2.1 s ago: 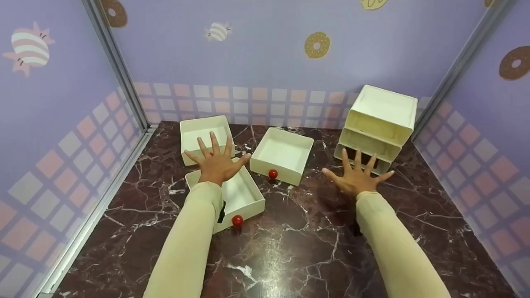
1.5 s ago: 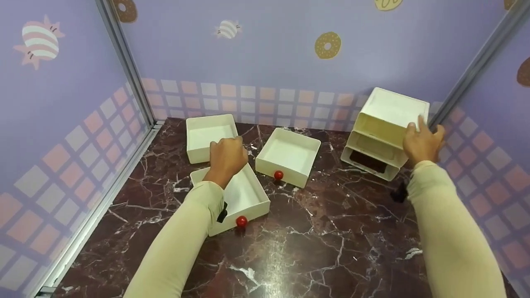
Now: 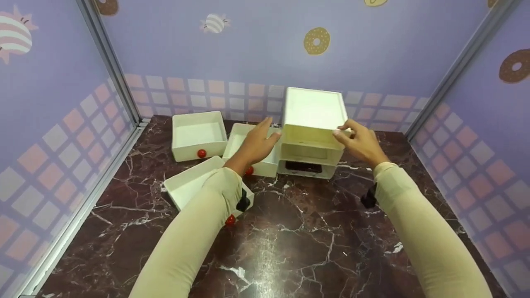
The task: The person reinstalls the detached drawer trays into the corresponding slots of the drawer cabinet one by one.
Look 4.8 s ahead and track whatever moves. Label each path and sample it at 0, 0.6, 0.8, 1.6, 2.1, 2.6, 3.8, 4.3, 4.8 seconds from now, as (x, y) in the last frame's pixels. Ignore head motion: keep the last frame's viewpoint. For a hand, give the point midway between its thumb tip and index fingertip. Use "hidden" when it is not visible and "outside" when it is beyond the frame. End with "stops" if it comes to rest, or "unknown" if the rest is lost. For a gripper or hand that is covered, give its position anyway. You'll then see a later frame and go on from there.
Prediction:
white drawer tray with red knob: (197, 187) (197, 187) (197, 187) (197, 187) (205, 194) (214, 199) (299, 204) (303, 202) (301, 194)
left hand: (273, 122) (278, 124) (278, 123) (257, 181) (224, 204) (230, 216) (301, 230) (306, 227) (303, 213)

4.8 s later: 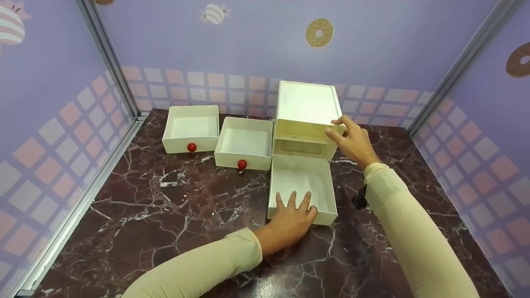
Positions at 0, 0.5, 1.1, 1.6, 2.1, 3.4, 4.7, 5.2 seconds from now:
white drawer tray with red knob: (302, 190) (303, 184) (303, 182) (302, 174) (302, 173) (301, 164) stops
left hand: (303, 209) (306, 202) (307, 210) (304, 190) (303, 190) (300, 171) (246, 158) (245, 171)

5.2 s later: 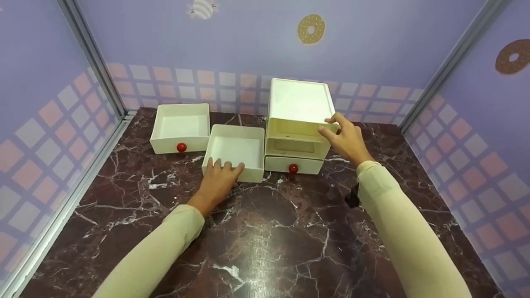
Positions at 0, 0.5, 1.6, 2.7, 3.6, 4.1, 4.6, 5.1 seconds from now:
white drawer tray with red knob: (234, 153) (232, 170) (296, 187) (300, 169) (300, 165) (299, 156) (299, 157) (297, 148)
left hand: (237, 171) (235, 193) (292, 209) (300, 187) (291, 194) (293, 169) (301, 167) (299, 151)

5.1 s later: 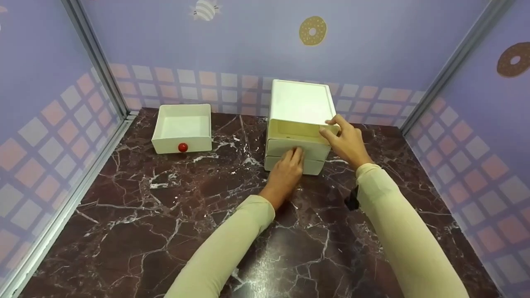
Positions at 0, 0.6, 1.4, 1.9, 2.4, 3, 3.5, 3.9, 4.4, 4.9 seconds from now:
white drawer cabinet: (301, 121) (301, 121) (300, 121) (300, 121) (301, 120) (302, 120) (301, 119) (302, 109) stops
white drawer tray with red knob: (182, 128) (182, 128) (183, 132) (185, 136) (207, 144) (253, 184) (297, 185) (305, 164) (304, 148) (304, 148)
left hand: (299, 152) (261, 153) (188, 141) (190, 146) (203, 164) (250, 213) (299, 210) (309, 191) (313, 159) (300, 185)
right hand: (319, 123) (321, 124) (321, 124) (321, 123) (327, 115) stops

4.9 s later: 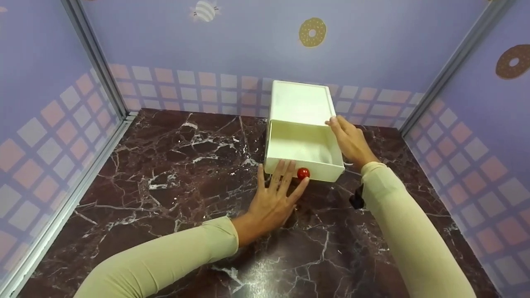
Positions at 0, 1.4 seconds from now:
white drawer tray with red knob: (303, 151) (301, 137)
left hand: (299, 187) (304, 142)

